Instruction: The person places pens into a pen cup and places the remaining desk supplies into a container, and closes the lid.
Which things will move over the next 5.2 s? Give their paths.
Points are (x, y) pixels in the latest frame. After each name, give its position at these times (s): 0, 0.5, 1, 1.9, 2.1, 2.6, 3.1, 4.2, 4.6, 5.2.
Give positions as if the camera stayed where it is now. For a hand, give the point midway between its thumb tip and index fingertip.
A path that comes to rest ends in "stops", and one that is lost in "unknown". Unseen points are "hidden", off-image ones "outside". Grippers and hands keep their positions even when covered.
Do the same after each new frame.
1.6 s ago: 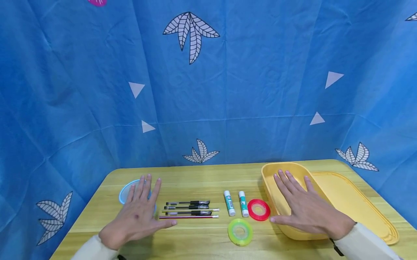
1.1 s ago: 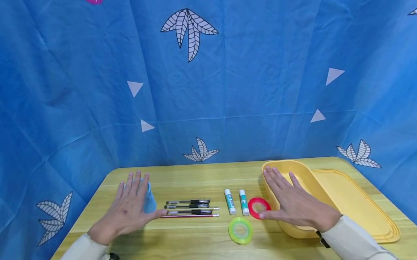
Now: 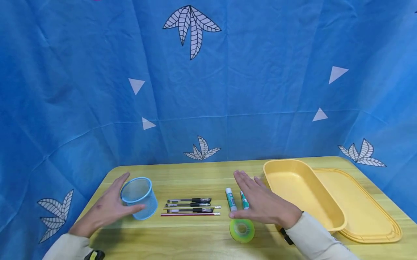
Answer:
black gel pen: (190, 200) (190, 200) (190, 200) (190, 200) (190, 200) (188, 201) (188, 196) (176, 172) (166, 178) (155, 179)
right hand: (232, 191) (224, 188) (218, 187) (211, 193) (209, 194) (209, 198) (207, 191) (197, 165) (185, 167) (169, 166)

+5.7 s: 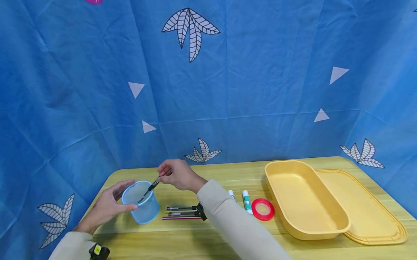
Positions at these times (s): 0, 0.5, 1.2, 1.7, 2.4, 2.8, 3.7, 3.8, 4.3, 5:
black gel pen: (188, 208) (188, 208) (188, 208) (188, 208) (188, 208) (188, 208) (189, 208) (189, 208) (188, 201) (182, 192)
right hand: (161, 176) (175, 176) (201, 177) (208, 182) (211, 192) (209, 199) (209, 205) (209, 205) (208, 195) (201, 181)

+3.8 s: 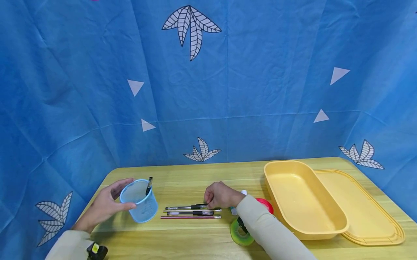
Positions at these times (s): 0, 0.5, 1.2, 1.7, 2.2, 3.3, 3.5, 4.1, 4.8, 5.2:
black gel pen: (188, 207) (187, 201) (181, 191) (173, 183) (164, 182) (149, 191) (147, 193) stops
right hand: (208, 205) (207, 195) (201, 181) (194, 172) (183, 169) (157, 180) (156, 183) (173, 178) (197, 179) (204, 183)

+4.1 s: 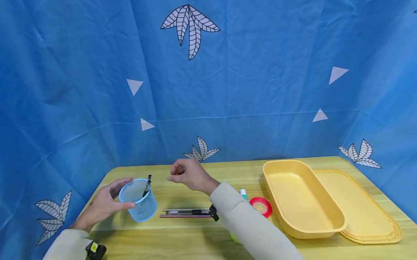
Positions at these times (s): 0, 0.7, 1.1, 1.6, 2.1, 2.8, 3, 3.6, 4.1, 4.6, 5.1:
black gel pen: (189, 212) (189, 212) (189, 212) (189, 212) (189, 212) (189, 214) (188, 214) (187, 214) (186, 206) (181, 188) (171, 181)
right hand: (172, 177) (195, 178) (203, 183) (206, 190) (210, 203) (209, 212) (208, 212) (208, 213) (205, 196) (199, 177) (190, 168)

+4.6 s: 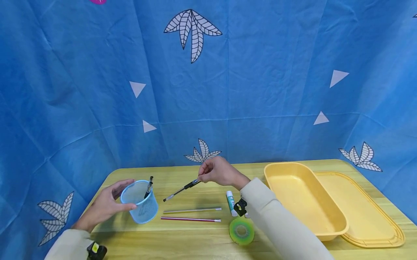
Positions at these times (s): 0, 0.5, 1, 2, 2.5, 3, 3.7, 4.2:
black gel pen: (182, 189) (173, 182) (162, 182) (148, 192) stops
right hand: (201, 179) (192, 170) (179, 169) (157, 181) (172, 178) (194, 176) (211, 186) (217, 199)

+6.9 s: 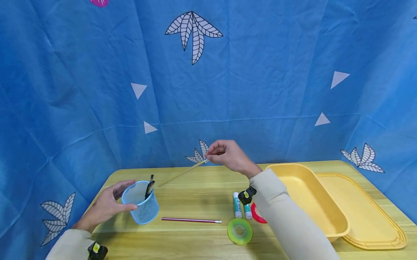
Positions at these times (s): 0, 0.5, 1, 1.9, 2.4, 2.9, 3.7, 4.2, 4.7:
yellow pencil: (183, 173) (174, 170) (169, 163) (152, 180) (149, 189) stops
right hand: (209, 157) (198, 148) (191, 141) (161, 161) (171, 166) (188, 169) (204, 190) (208, 205) (213, 216)

